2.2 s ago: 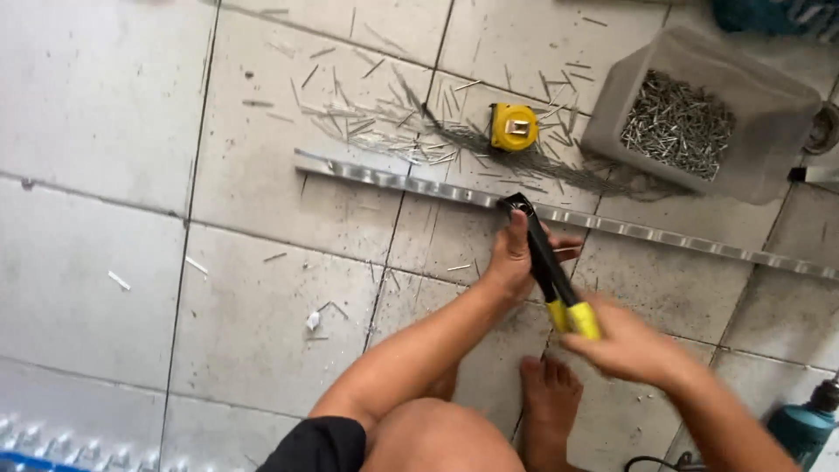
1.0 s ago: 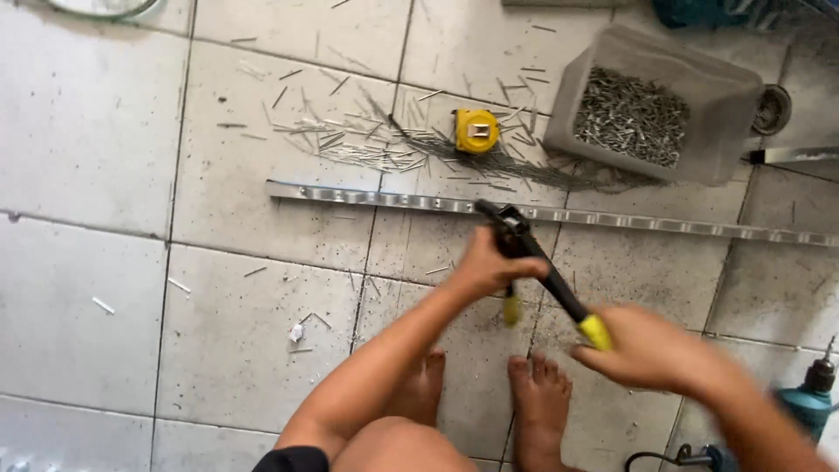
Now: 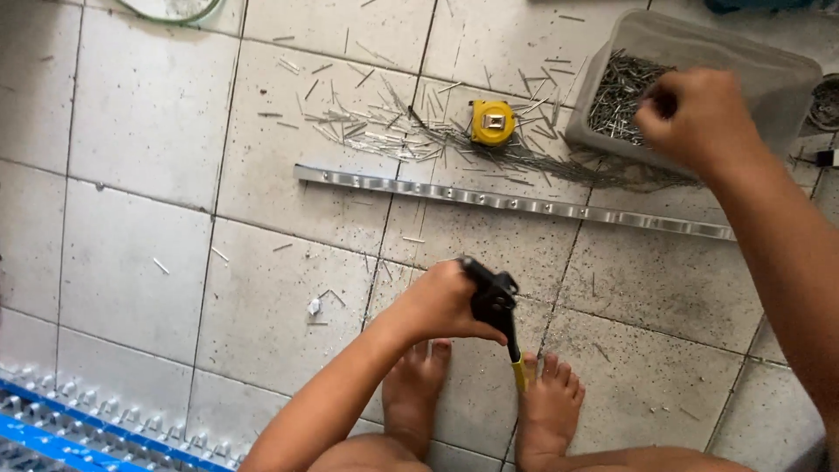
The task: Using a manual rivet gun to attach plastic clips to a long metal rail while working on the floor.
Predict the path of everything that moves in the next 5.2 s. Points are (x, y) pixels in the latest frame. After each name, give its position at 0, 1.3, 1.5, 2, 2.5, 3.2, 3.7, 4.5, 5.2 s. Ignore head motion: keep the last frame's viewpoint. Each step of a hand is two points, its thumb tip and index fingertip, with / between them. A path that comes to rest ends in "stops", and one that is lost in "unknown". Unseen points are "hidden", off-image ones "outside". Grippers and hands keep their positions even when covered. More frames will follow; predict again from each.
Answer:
black rivet gun with yellow handles: (498, 309) (491, 252) (491, 248) (509, 245) (518, 228) (502, 248) (526, 252) (549, 265) (447, 266)
long metal rail with clips and blue film: (557, 210) (557, 210) (557, 210) (557, 210) (559, 218) (547, 213) (577, 212) (604, 240) (638, 239)
left hand: (501, 339)/(488, 308) (481, 210)/(491, 226) (471, 204)/(488, 221) (484, 202)/(504, 209) (479, 192)/(500, 203) (463, 197)/(503, 223) (483, 198)/(525, 222) (525, 223)/(552, 246) (438, 300)/(431, 263)
right hand: (654, 110)/(650, 104) (496, 320)/(503, 286) (497, 314)/(513, 300) (534, 310)/(539, 295) (547, 269)/(560, 277) (529, 314)/(535, 280) (534, 322)/(549, 305) (552, 323)/(562, 329) (604, 293)/(609, 264)

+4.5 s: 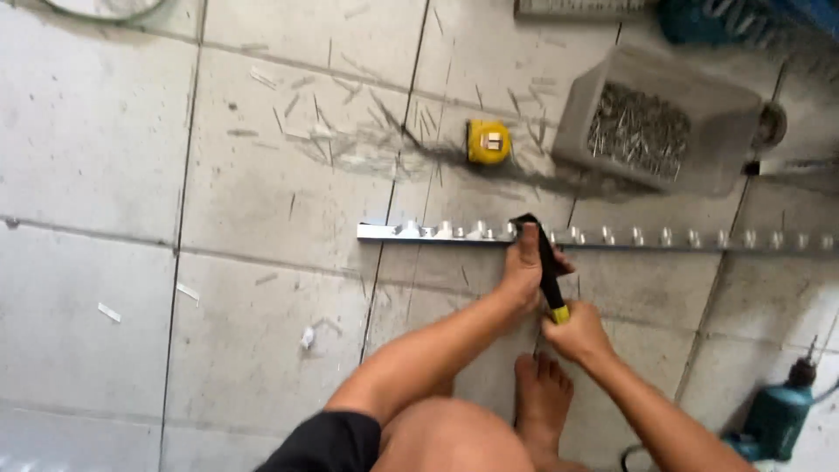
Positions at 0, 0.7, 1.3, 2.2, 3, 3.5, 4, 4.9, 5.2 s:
black rivet gun with yellow handles: (545, 266) (474, 287) (568, 331) (644, 353) (593, 342) (578, 351) (579, 357) (590, 243) (573, 255)
long metal rail with clips and blue film: (596, 240) (637, 241) (600, 220) (551, 200) (551, 200) (551, 200) (551, 200) (551, 200) (573, 211)
left hand: (527, 229)/(551, 249) (468, 323)/(459, 285) (563, 369)/(559, 325) (647, 388)/(623, 348) (598, 364)/(565, 342) (574, 388)/(548, 355) (563, 373)/(558, 349) (580, 260)/(553, 236) (474, 187)/(475, 184)
right hand: (548, 321)/(556, 324) (608, 294)/(610, 266) (575, 227)/(580, 198) (624, 106)/(613, 92) (629, 124)/(631, 116) (433, 330)/(451, 314) (576, 328)/(563, 304) (580, 324)/(563, 292) (580, 302)/(573, 307)

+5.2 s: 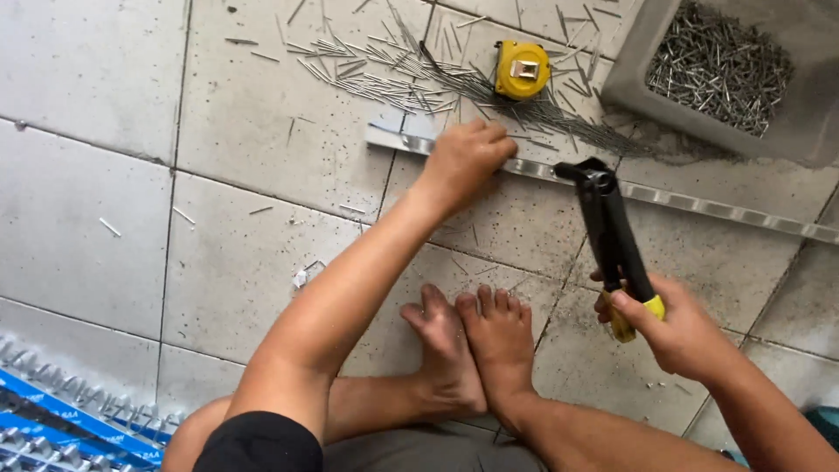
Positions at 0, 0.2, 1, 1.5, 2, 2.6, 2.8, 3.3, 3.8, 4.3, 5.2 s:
black rivet gun with yellow handles: (613, 243) (589, 242) (580, 233) (580, 232) (574, 237) (578, 239) (592, 240) (605, 264) (621, 317) (612, 318) (613, 308)
long metal rail with clips and blue film: (623, 189) (606, 188) (629, 200) (653, 199) (663, 207) (681, 214) (707, 224) (741, 256) stops
left hand: (501, 154)/(503, 150) (515, 163)/(517, 161) (558, 176)/(589, 198) (542, 181)/(582, 205) (531, 188)/(574, 210) (539, 185)/(576, 209) (581, 192)/(598, 216) (616, 306)/(613, 259) (612, 346)/(598, 309) (598, 331)/(583, 312) (586, 324)/(586, 305)
right hand: (613, 298)/(605, 302) (602, 278)/(593, 303) (578, 291)/(596, 291) (589, 294)/(599, 292) (589, 311)/(605, 297) (583, 297)/(592, 291) (600, 302)/(610, 299) (719, 74)/(720, 49) (673, 123)/(670, 114) (598, 276)/(590, 270) (608, 255)/(616, 254)

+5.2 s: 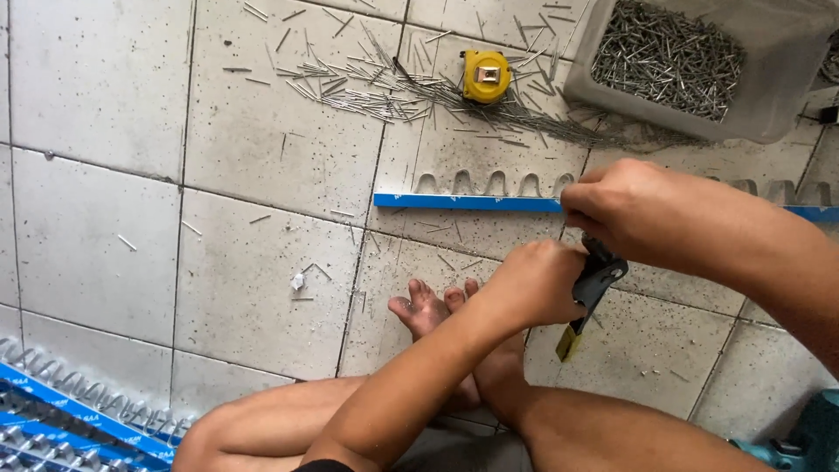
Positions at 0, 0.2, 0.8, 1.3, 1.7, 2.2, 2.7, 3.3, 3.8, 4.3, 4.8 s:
black rivet gun with yellow handles: (594, 285) (590, 279) (594, 216) (572, 234) (575, 233) (565, 234) (558, 225) (568, 232) (567, 236) (573, 230) (589, 225)
long metal rail with clips and blue film: (551, 201) (551, 201) (614, 203) (613, 197) (604, 198) (603, 200) (632, 199) (651, 196) (644, 201) (650, 192) (678, 214)
left hand: (570, 300)/(570, 283) (583, 300)/(580, 258) (482, 203)/(479, 155) (501, 186)/(495, 176) (498, 182)/(495, 179) (498, 183)/(496, 173) (536, 182)/(565, 206) (518, 179)/(564, 209) (518, 178)/(567, 209) (531, 177)/(573, 205) (607, 235)/(583, 215)
right hand: (580, 229)/(587, 228) (592, 238)/(574, 212) (612, 269)/(591, 272) (602, 265)/(593, 296) (604, 264)/(597, 294) (591, 259)/(587, 293) (566, 258)/(585, 289) (569, 296)/(583, 288) (577, 298)/(586, 287) (577, 292)/(592, 287) (619, 311)/(641, 317)

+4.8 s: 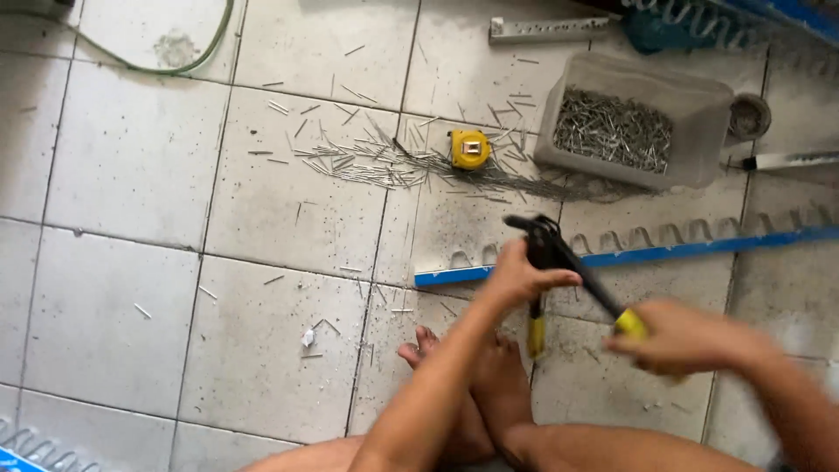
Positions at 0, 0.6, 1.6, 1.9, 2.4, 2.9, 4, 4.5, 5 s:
black rivet gun with yellow handles: (561, 269) (568, 313) (576, 326) (567, 327) (568, 325) (519, 321) (590, 343) (582, 339) (592, 280)
long metal rail with clips and blue film: (629, 252) (639, 236) (547, 224) (547, 224) (547, 224) (615, 243) (603, 235) (603, 235) (608, 252)
small silver rivet: hidden hidden (515, 145) (545, 275) (549, 274) hidden (581, 283) (576, 290) hidden
left hand: (575, 273)/(555, 260) (596, 361)/(559, 315) (580, 366)/(565, 316) (565, 359)/(546, 316) (563, 364)/(545, 315) (535, 350)/(513, 312) (577, 375)/(570, 323) (589, 370)/(575, 313) (488, 274)/(479, 218)
right hand: (600, 344)/(621, 349) (566, 250)/(573, 211) (541, 153)/(538, 141) (577, 283)/(563, 288) (554, 267)/(548, 268) (633, 257)/(628, 245) (592, 287)/(585, 274) (605, 322)/(581, 279) (594, 353)/(582, 319)

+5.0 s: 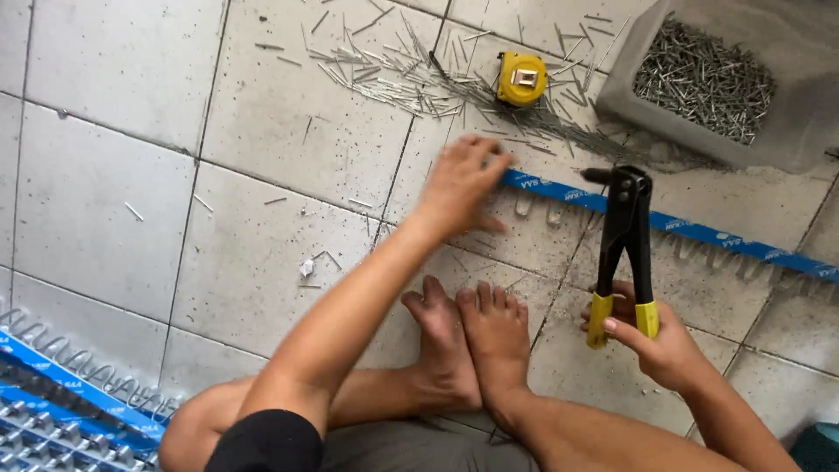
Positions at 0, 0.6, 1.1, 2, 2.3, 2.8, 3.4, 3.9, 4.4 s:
black rivet gun with yellow handles: (627, 249) (588, 249) (600, 252) (587, 232) (597, 248) (597, 250) (599, 257) (608, 249) (711, 296)
long metal rail with clips and blue film: (662, 224) (646, 212) (653, 216) (661, 219) (673, 220) (676, 218) (695, 222) (686, 237) (616, 195)
left hand: (512, 225)/(517, 159) (530, 191)/(532, 173) (529, 188)/(531, 173) (562, 182)/(589, 211) (562, 191)/(588, 217) (548, 190)/(587, 216) (550, 196)/(592, 212) (626, 229)/(624, 233) (549, 222)/(558, 172)
right hand: (609, 326)/(602, 288) (610, 298)/(585, 310) (623, 291)/(600, 309) (589, 275)/(595, 317) (621, 321)/(643, 304) (597, 312)/(620, 290) (611, 317)/(622, 292) (600, 313)/(616, 320) (682, 240)/(658, 237)

